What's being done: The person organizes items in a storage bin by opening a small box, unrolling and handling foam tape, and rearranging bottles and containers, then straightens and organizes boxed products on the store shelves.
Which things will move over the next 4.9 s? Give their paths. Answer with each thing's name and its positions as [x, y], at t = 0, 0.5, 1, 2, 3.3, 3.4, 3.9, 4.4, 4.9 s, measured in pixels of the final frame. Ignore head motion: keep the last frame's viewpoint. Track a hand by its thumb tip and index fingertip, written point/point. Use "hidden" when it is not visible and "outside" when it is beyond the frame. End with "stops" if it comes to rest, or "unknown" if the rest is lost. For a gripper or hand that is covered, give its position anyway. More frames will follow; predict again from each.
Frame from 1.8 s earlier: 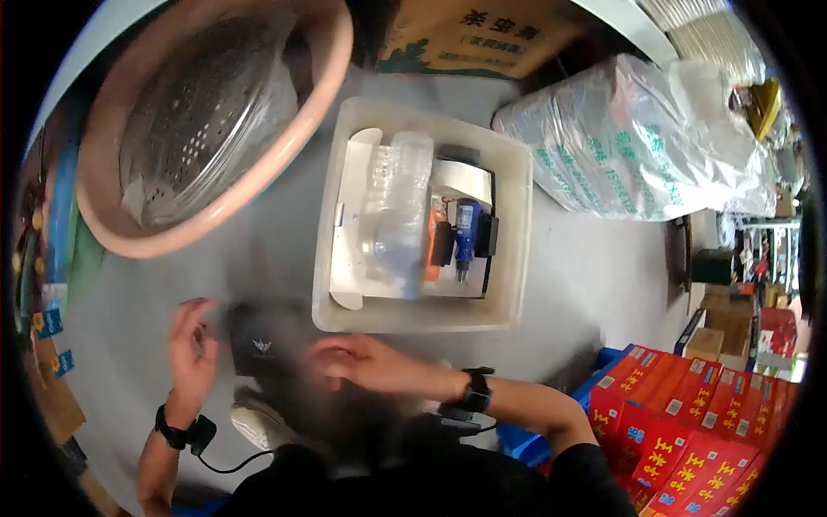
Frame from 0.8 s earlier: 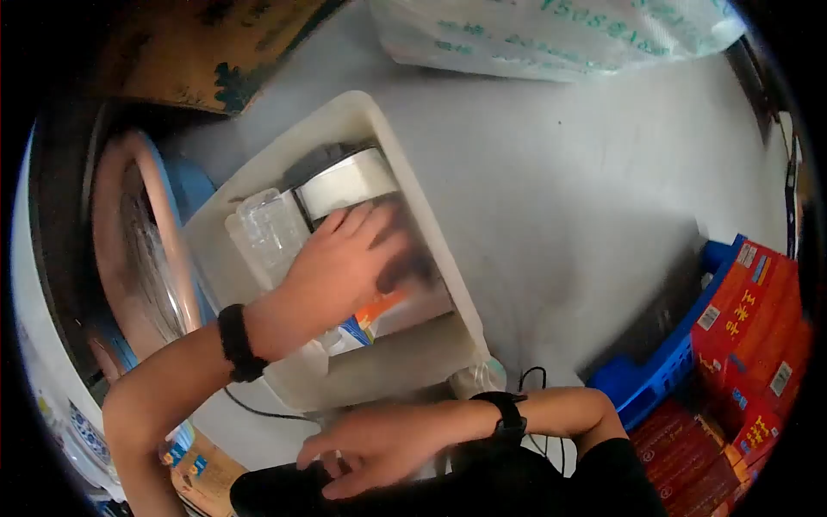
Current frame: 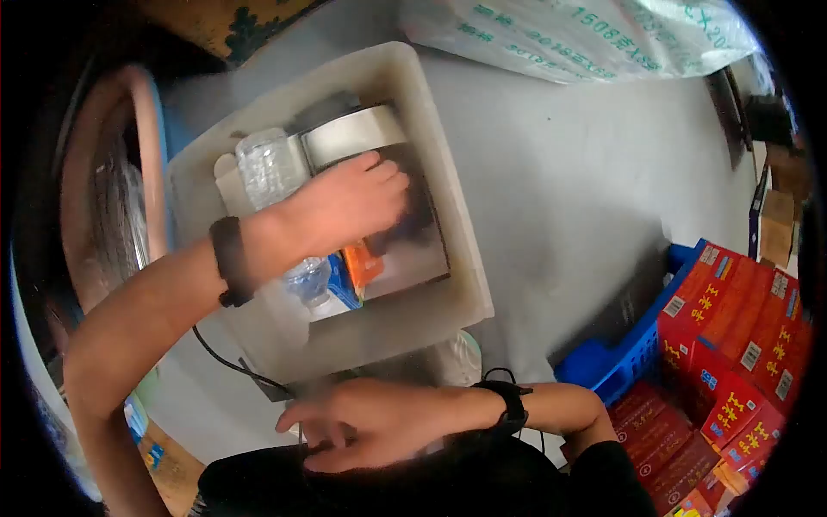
black gift box with gold stripe: [281, 369] [281, 369] [281, 369] [281, 369] [281, 365] [282, 364] [287, 358] [273, 371] [223, 410]
small dark blue bottle: [411, 207] [266, 391] [298, 431] [340, 403] [404, 273] [396, 283] [401, 277] stops
left hand: [363, 214]/[387, 196] [249, 442]/[236, 406] [297, 453]/[280, 431] [276, 429]/[296, 406] [260, 384]/[249, 367] [264, 383]/[254, 367] [273, 381]/[260, 361] [261, 399]/[252, 377] [223, 452]/[204, 401]
right hand: [320, 470]/[289, 431] [320, 499]/[296, 473] [288, 457]/[268, 431] [332, 451]/[321, 442] [388, 320]/[380, 281] [381, 320]/[365, 286] [304, 398]/[304, 362] [268, 420]/[290, 383] [250, 469]/[261, 420]

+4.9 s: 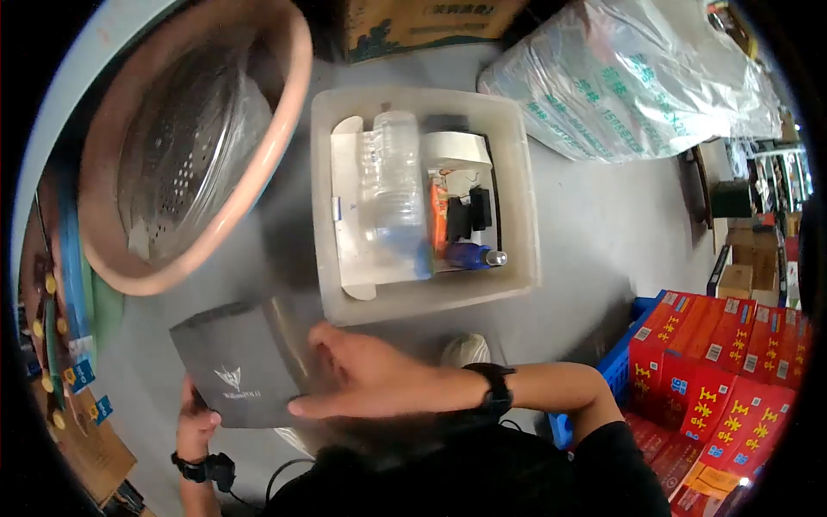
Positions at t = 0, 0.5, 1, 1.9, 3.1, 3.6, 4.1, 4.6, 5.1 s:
black gift box with gold stripe: [242, 363] [527, 186] [500, 211] [515, 218] [461, 175] stops
white foam tape roll: [455, 150] [462, 149] [468, 149] [466, 157] [330, 209] [230, 345] [245, 364] [315, 420] [295, 388]
left hand: [215, 421]/[200, 359] [461, 182]/[469, 132] [439, 162]/[455, 132] [432, 161]/[448, 143] [309, 224]/[311, 216] [182, 368]/[213, 326] [213, 398]/[234, 367] [279, 449]/[297, 410] [284, 428]/[273, 388]
right hand: [304, 416]/[321, 362] [576, 220]/[584, 189] [536, 240]/[564, 196] [541, 254]/[577, 182] [518, 220]/[547, 159] [242, 365]/[188, 295] [222, 368]/[193, 302] [267, 374]/[224, 357] [300, 379]/[281, 350]

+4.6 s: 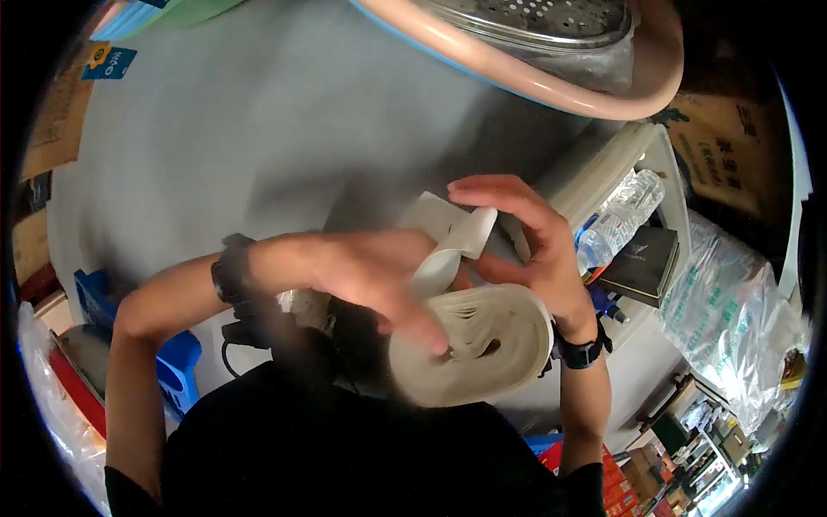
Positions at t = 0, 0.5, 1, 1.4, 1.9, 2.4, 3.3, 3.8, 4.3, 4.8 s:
white foam tape roll: [470, 344] [453, 286] [429, 246] [425, 202] [458, 256] [489, 301] [504, 258] [474, 255] [502, 258] [482, 327]
left hand: [433, 359]/[459, 318] [421, 325]/[442, 268] [396, 254]/[417, 213] [397, 226]/[414, 164] [407, 271]/[435, 193] [424, 332]/[457, 227] [471, 302]/[517, 216] [426, 273]/[480, 224] [439, 279]/[487, 233] [460, 379]/[492, 339]
right hand: [473, 255]/[464, 194] [533, 305]/[537, 261] [557, 295]/[565, 278] [564, 280]/[569, 270] [535, 281]/[539, 275] [550, 322]/[554, 304] [559, 290]/[528, 253] [515, 278]/[528, 246] [539, 306]/[553, 296] [510, 346]/[534, 279]

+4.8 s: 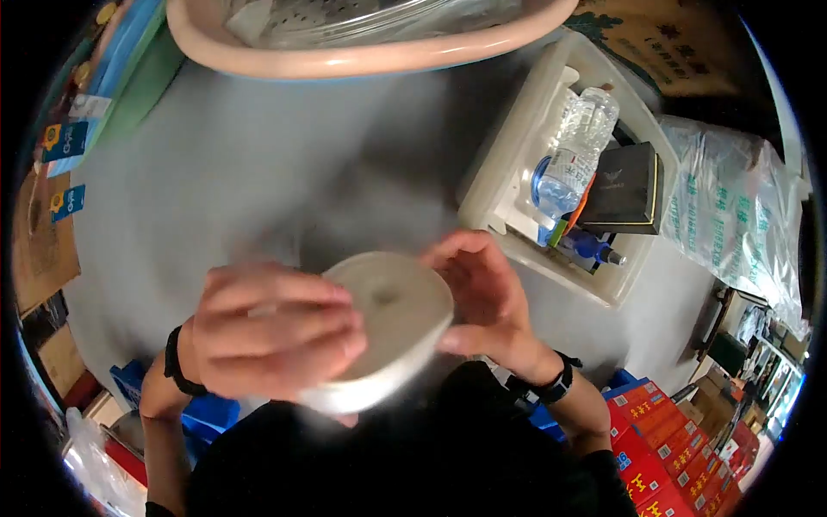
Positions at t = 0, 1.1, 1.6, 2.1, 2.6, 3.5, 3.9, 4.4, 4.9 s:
black gift box with gold stripe: [619, 189] [619, 189] [619, 189] [619, 189] [619, 189] [619, 189] [619, 189] [619, 189] [652, 178]
white foam tape roll: [375, 330] [379, 254] [380, 263] [379, 266] [362, 335] [369, 323] [530, 384] [671, 325] [683, 289]
left hand: [361, 385]/[360, 343] [345, 252]/[352, 213] [352, 270]/[359, 220] [355, 275]/[361, 221] [316, 357]/[355, 279] [341, 364]/[356, 291] [490, 421]/[558, 338] [691, 251]/[703, 216] [687, 207]/[699, 184]
right hand: [432, 339]/[440, 260] [407, 293]/[410, 243] [404, 296]/[412, 245] [401, 305]/[414, 251] [407, 296]/[394, 190] [419, 319]/[432, 261] [583, 395]/[499, 305] [686, 347]/[667, 302] [698, 311]/[675, 277]

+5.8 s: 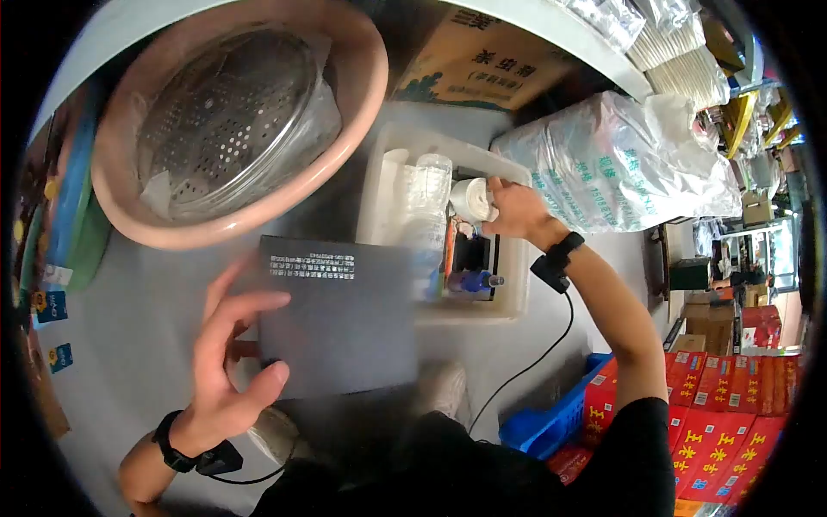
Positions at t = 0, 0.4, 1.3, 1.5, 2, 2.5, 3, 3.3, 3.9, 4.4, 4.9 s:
black gift box with gold stripe: [336, 317] [360, 321] [427, 267] [437, 231] [476, 215] [486, 238] [511, 225] [512, 268] [512, 219] [487, 318] [525, 266]
left hand: [279, 370]/[275, 298] [311, 371]/[308, 300] [433, 292]/[410, 235] [460, 250]/[453, 196] [481, 226]/[494, 195] [488, 258]/[492, 221] [489, 259]/[512, 196] [483, 276]/[533, 291] [419, 293]/[454, 249] [455, 347]/[474, 260] [506, 345]/[484, 303]
right hand: [488, 227]/[495, 185] [491, 231]/[498, 188] [480, 226]/[483, 197] [511, 239]/[514, 221] [506, 298]/[505, 277] [503, 304]/[503, 285] [553, 258]/[537, 228] [565, 254]/[540, 226] [544, 226]/[558, 190] [528, 352]/[567, 277] [581, 289]/[571, 268]

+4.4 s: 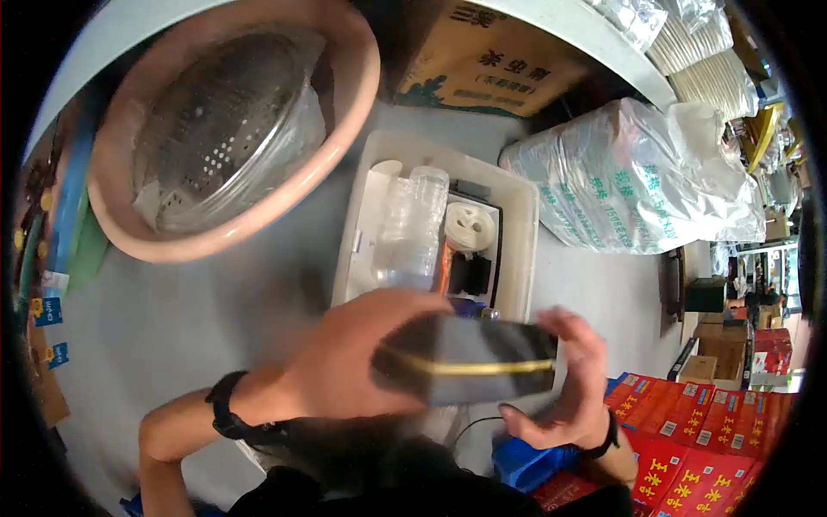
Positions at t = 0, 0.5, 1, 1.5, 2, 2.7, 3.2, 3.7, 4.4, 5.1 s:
black gift box with gold stripe: [468, 359] [524, 296] [496, 257] [494, 271] stops
clear plastic water bottle: [416, 233] [416, 233] [416, 233] [416, 233] [416, 233] [416, 233] [416, 233] [416, 233] [484, 221] [539, 219]
left hand: [418, 398]/[444, 304] [486, 391]/[470, 338] [409, 312]/[401, 245] [335, 317]/[333, 342] [209, 315]/[253, 282] [249, 342]/[237, 284] [319, 373]/[325, 330] [390, 420]/[429, 407] [371, 423]/[404, 397] [384, 413]/[417, 386]
right hand: [503, 409]/[552, 337] [582, 331]/[574, 303] [534, 261]/[554, 240] [538, 276]/[565, 247] [230, 386]/[180, 342] [294, 296]/[240, 330] [439, 313]/[444, 280] [401, 310]/[426, 284] [545, 234]/[536, 249] [599, 218]/[596, 222]

